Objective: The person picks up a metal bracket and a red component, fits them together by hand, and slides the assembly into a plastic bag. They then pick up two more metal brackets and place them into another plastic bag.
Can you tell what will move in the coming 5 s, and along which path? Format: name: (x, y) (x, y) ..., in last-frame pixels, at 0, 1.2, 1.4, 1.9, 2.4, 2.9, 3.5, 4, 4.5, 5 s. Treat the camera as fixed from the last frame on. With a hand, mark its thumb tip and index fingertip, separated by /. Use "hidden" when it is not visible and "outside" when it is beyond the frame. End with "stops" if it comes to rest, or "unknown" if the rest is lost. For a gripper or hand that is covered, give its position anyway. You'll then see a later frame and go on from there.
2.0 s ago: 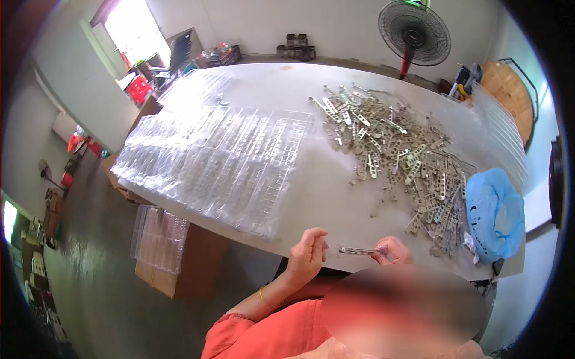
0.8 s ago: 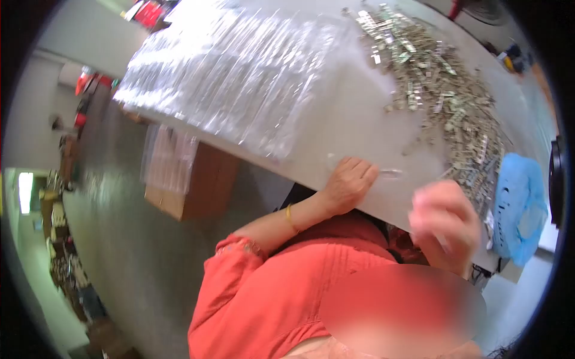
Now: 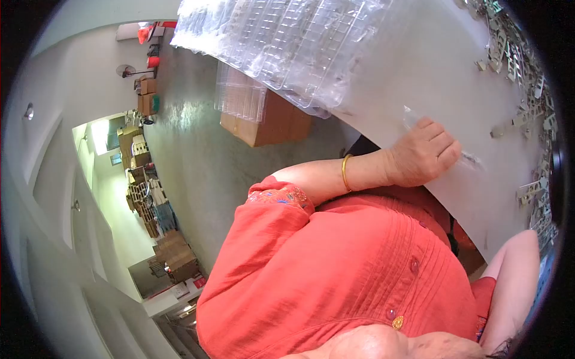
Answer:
perforated metal bracket: (462, 157) (464, 155) (463, 155) (466, 153) (469, 151) (475, 153) (479, 152) hidden hidden hidden
small clear plastic bag: (411, 120) (413, 118) (413, 118) (416, 115) (420, 112) (426, 110) (431, 110) (432, 110) (433, 115) (435, 118)
left hand: (448, 159)/(454, 150) (453, 158)/(456, 150) (453, 158)/(454, 150) (454, 156)/(455, 150) (457, 153)/(457, 147) (461, 153)/(460, 150) (467, 157)/(465, 144) (466, 155)/(464, 149) stops
right hand: (446, 320)/(446, 306) (436, 306)/(438, 286) (433, 305)/(436, 284) (425, 302)/(429, 279) (399, 302)/(402, 282) (372, 301)/(368, 278) (295, 208)/(272, 164) (316, 198)/(298, 167) (358, 209)/(347, 204) (353, 199)/(348, 200)

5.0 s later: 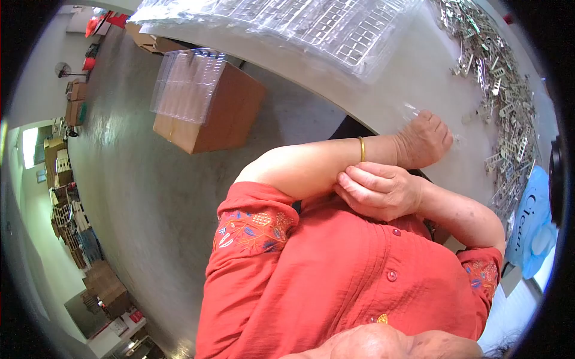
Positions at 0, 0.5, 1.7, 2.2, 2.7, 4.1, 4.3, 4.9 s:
perforated metal bracket: hidden hidden (429, 164) (446, 172) outside hidden hidden hidden
small clear plastic bag: (411, 113) (431, 168) (427, 169) (446, 180) outside hidden hidden hidden
left hand: (440, 146)/(440, 139) (459, 191)/(455, 178) (411, 162)/(415, 164) (427, 170)/(436, 166) outside outside outside (480, 205)/(508, 190)
right hand: (352, 188)/(349, 189) (458, 251)/(463, 247) (455, 183)/(458, 175) (446, 175)/(450, 166) (452, 171)/(453, 158) (451, 169)/(450, 158) (446, 173)/(447, 158) (432, 106)/(429, 91)

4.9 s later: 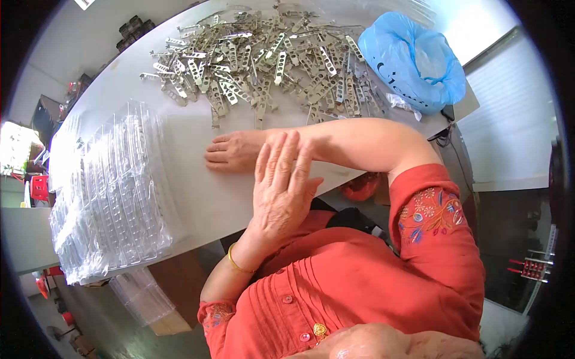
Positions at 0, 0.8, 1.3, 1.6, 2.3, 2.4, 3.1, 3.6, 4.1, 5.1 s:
left hand: (314, 178)/(310, 142) (300, 180)/(297, 152) (319, 200)/(325, 162) (321, 219)/(336, 187) (303, 193)/(306, 186) (303, 193)/(305, 185) (300, 193)/(302, 190) stops
right hand: (228, 167)/(216, 163) (223, 164)/(208, 161) (218, 169)/(204, 163) (246, 169)/(236, 162) (427, 155)/(424, 144) (426, 154)/(422, 146) (396, 146)/(393, 140) (372, 151)/(380, 152) (461, 125)/(465, 131) (467, 129)/(467, 130)

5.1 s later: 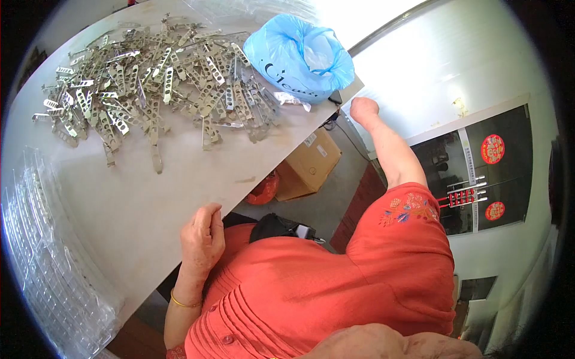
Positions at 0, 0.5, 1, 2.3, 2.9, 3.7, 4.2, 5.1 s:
left hand: (218, 212)/(219, 208) (217, 212)/(218, 209) (218, 212)/(219, 208) (217, 214)/(217, 209) (216, 214)/(217, 209) (218, 214)/(219, 209) (196, 222)/(196, 218) (184, 226)/(183, 222)
right hand: (358, 107)/(357, 109) (318, 144)/(317, 144) (298, 155)/(297, 155) (274, 170)/(274, 174) (272, 171)/(272, 174) (275, 175)/(273, 176) (260, 185)/(258, 182) (116, 153)/(114, 146)

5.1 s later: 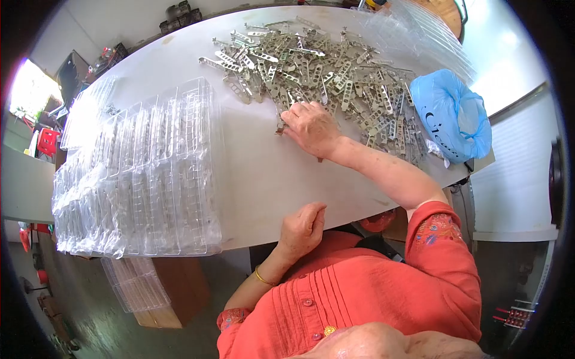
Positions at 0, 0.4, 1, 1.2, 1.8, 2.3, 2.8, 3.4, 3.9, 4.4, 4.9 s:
perforated metal bracket: (291, 101) (294, 108) (330, 157) (326, 181) (327, 198) (319, 203) (310, 197) stops
perforated metal bracket: hidden hidden (292, 131) (292, 131) (292, 131) (292, 131) (292, 131) (291, 123) (324, 113) (332, 152) (329, 146)
left hand: (323, 211)/(325, 207) (323, 212)/(325, 207) (320, 212)/(321, 207) (314, 207)/(315, 202) (319, 198)/(317, 192) (314, 196)/(314, 197) (305, 197)/(309, 196) stops
right hand: (292, 127)/(292, 122) (298, 140)/(298, 132) (331, 191)/(335, 183) (329, 214)/(329, 206) (337, 221)/(342, 210) (336, 221)/(335, 212) (327, 180)/(329, 173) (302, 135)/(304, 133) (336, 118)/(333, 119) (366, 129)/(367, 125) (337, 157)/(340, 150)

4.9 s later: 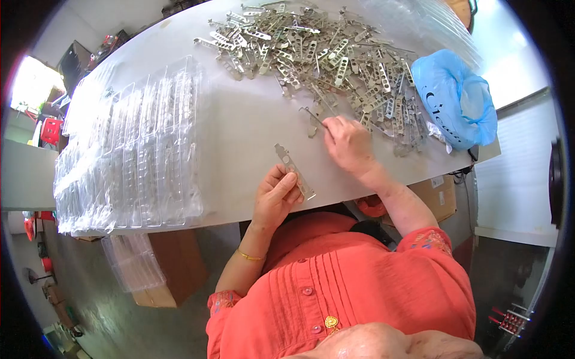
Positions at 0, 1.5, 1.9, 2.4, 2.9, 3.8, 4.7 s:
perforated metal bracket: (294, 171) (318, 148) (311, 132) stops
perforated metal bracket: (319, 121) (332, 144) (324, 128) (324, 130) (323, 132) (323, 133) (326, 129)
left hand: (290, 174)/(294, 173) (314, 143)/(318, 145) (308, 132)/(310, 133) (309, 134)/(313, 134) (310, 137)/(314, 137) (311, 138)/(315, 138) (310, 133)/(313, 135)
right hand: (327, 133)/(330, 126) (333, 138)/(330, 138) (324, 121)/(326, 124) (323, 125)/(325, 127) (321, 127)/(323, 128) (321, 128)/(323, 128) (325, 124)/(326, 125)

